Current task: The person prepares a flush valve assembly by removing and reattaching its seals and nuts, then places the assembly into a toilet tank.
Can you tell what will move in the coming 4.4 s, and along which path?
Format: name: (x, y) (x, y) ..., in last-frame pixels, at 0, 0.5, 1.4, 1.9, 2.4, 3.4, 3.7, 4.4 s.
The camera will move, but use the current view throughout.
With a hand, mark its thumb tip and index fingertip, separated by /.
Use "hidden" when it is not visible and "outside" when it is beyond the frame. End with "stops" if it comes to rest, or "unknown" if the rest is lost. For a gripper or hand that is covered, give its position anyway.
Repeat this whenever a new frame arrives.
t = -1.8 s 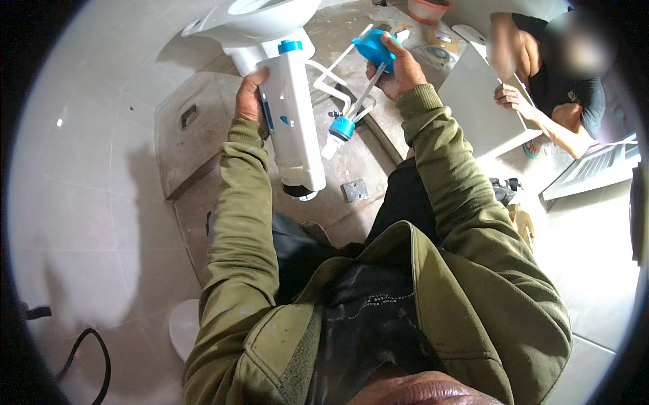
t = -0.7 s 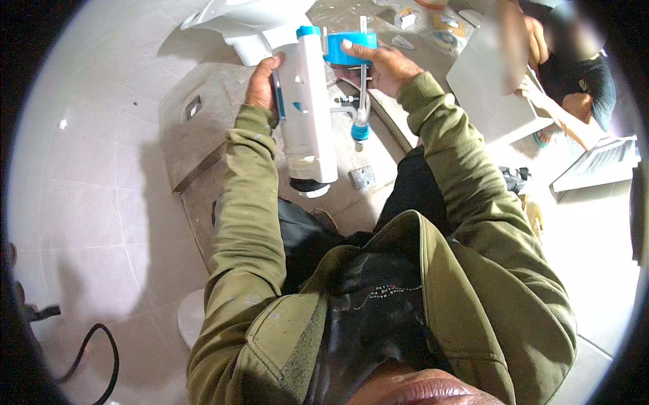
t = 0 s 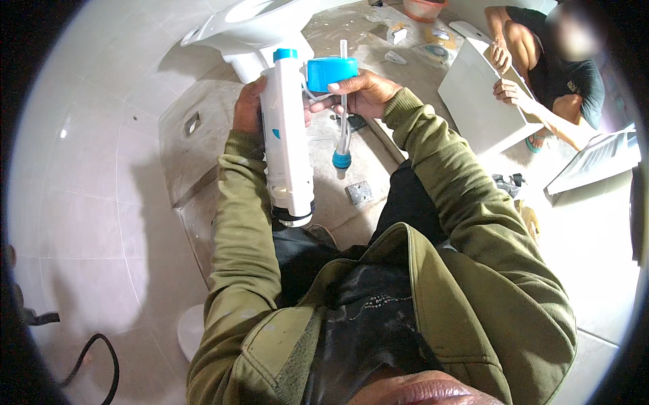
white flush valve assembly: (286, 137) (313, 147) (285, 115) (281, 115) (269, 104) (292, 71) (274, 63) (260, 71)
fill valve with blue float: (340, 105) (360, 62) (439, 117) (409, 94) (512, 33) stops
white plastic lock nut: (296, 223) (295, 232) (319, 190) (335, 159) (338, 123) hidden hidden (329, 119)
black rubber seal ring: (292, 216) (295, 223) (313, 182) (328, 156) (328, 120) (327, 130) (329, 119) (319, 113)
left hand: (265, 72)/(299, 86) (302, 87)/(323, 103) (246, 71)/(263, 70) (232, 95)/(243, 92) (210, 97)/(220, 92) (302, 102)/(267, 52) (297, 93)/(274, 61) (263, 73)/(258, 61)
right hand: (331, 83)/(314, 77) (335, 58)/(341, 35) (455, 97)/(456, 101) (440, 84)/(433, 90) (386, 38)/(375, 42) (350, 84)/(313, 96) (347, 83)/(318, 89) (335, 90)/(313, 100)

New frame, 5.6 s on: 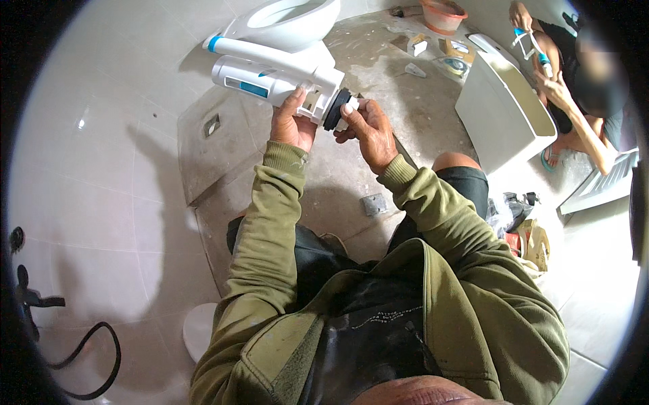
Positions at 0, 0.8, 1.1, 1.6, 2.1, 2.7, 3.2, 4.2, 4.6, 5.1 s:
white plastic lock nut: (348, 113) (336, 109) (333, 108) (336, 111) stops
black rubber seal ring: (338, 110) (322, 106) (321, 106) (322, 107) (322, 104) (323, 108) stops
left hand: (297, 88)/(302, 77) (280, 86)/(292, 76) (281, 87)/(291, 76) stops
right hand: (344, 107)/(349, 106) (325, 125)/(346, 100) (327, 122)/(345, 102) (327, 121)/(348, 97) (329, 120)/(351, 91) (329, 119)/(346, 100) (327, 121)/(344, 94) (327, 122)/(342, 99) (331, 120)/(347, 95) (333, 119)/(348, 94)

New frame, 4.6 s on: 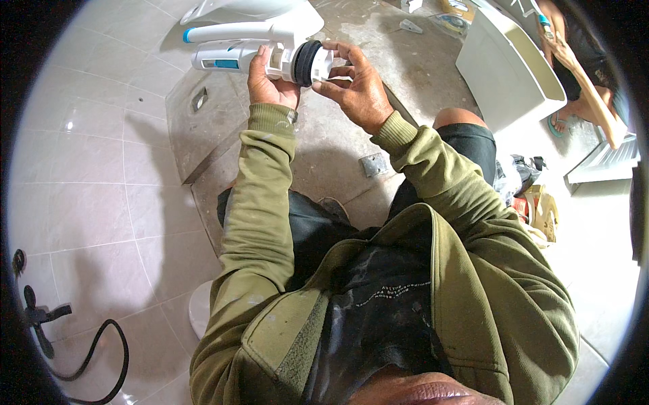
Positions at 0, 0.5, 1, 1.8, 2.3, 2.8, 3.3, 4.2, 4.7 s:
right hand: (315, 78)/(332, 51) (317, 76)/(334, 49) (317, 77)/(326, 65) (317, 79)/(326, 56) (311, 88)/(328, 47) (324, 63)/(335, 51) (328, 74)/(334, 49) (316, 82)/(334, 42) (323, 63)/(333, 59)

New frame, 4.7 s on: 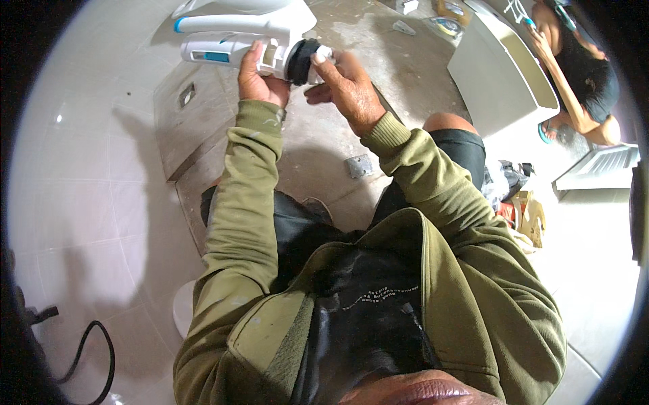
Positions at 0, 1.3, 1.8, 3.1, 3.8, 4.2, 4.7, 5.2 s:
white flush valve assembly: (243, 43) (243, 44) (244, 44) (244, 43) (231, 41) (220, 46) stops
white plastic lock nut: (318, 64) (321, 66) (329, 67) (340, 63) stops
black rubber seal ring: (303, 62) (301, 64) (315, 62) (332, 58) (334, 59) (340, 56) (334, 57) (332, 58)
left hand: (253, 44)/(265, 36) (252, 46)/(263, 38) (255, 49)/(267, 42) (245, 44)/(262, 34) (243, 44)/(249, 33) (230, 44)/(235, 35) stops
right hand: (311, 64)/(322, 59) (312, 64)/(320, 42) (298, 77)/(319, 44) (362, 40)/(327, 48) (363, 39)/(327, 47) (377, 38)/(330, 45) (362, 39)/(330, 40) (356, 43)/(334, 38)

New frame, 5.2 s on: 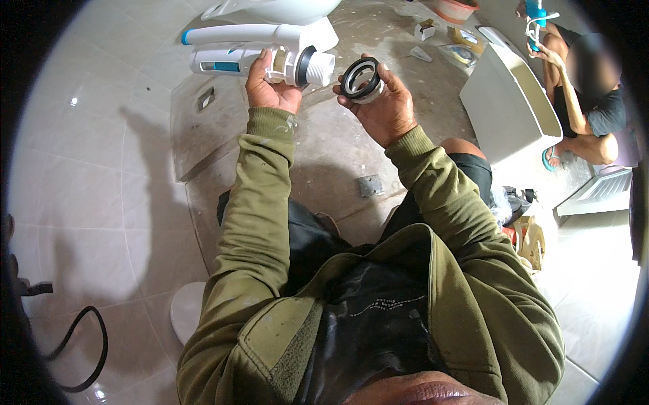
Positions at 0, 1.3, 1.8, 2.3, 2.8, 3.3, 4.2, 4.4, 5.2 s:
white flush valve assembly: (255, 53) (252, 50) (267, 49) (283, 50) (278, 54) (276, 54) (275, 51) (277, 56) (266, 61)
black rubber seal ring: (360, 78) (347, 79) (346, 81) (342, 86) (338, 81) (336, 78) (340, 79) (339, 79) (321, 69)
left hand: (265, 53)/(271, 45) (270, 51)/(274, 43) (286, 52)/(292, 45) (304, 58)/(308, 52) (297, 56)/(304, 50) (294, 55)/(301, 51) (299, 56)/(302, 52) (299, 58)/(305, 53) (274, 55)/(282, 49)
right hand: (383, 66)/(362, 59) (354, 78)/(353, 58) (337, 89)/(352, 63) (341, 83)/(349, 72) (336, 91)/(348, 71) (337, 91)/(351, 72) (329, 96)/(352, 70) (330, 94)/(351, 74) (377, 69)/(353, 66)

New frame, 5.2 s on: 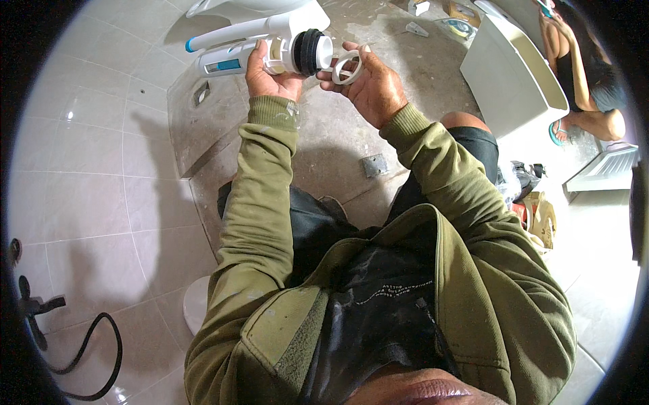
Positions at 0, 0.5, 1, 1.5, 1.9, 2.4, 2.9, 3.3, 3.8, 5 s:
white flush valve assembly: (253, 50) (250, 51) (255, 44) (254, 42) (253, 42) (254, 43) (252, 38) (253, 37) (236, 46) (239, 47)
white plastic lock nut: (347, 67) (342, 59) (333, 57) (335, 58) (335, 60) (347, 78) (348, 72) (349, 71) (358, 64) (368, 68)
black rubber seal ring: (311, 52) (305, 50) (317, 56) (320, 57) (322, 56) (323, 58) (329, 59) (329, 57) (345, 60) (346, 44)
left hand: (261, 42)/(270, 36) (255, 43)/(265, 34) (265, 42)/(276, 32) (267, 42)/(280, 30) (267, 42)/(276, 30) (270, 42)/(276, 34) (275, 41)/(281, 35) (274, 39)/(282, 33) (243, 41)/(252, 27) (244, 43)/(252, 33)
right hand: (369, 47)/(344, 45) (353, 56)/(343, 39) (323, 76)/(339, 43) (324, 72)/(341, 47) (330, 62)/(339, 54) (341, 56)/(343, 56) (322, 78)/(338, 47) (321, 78)/(340, 46) (335, 68)/(346, 46) (379, 46)/(346, 38)

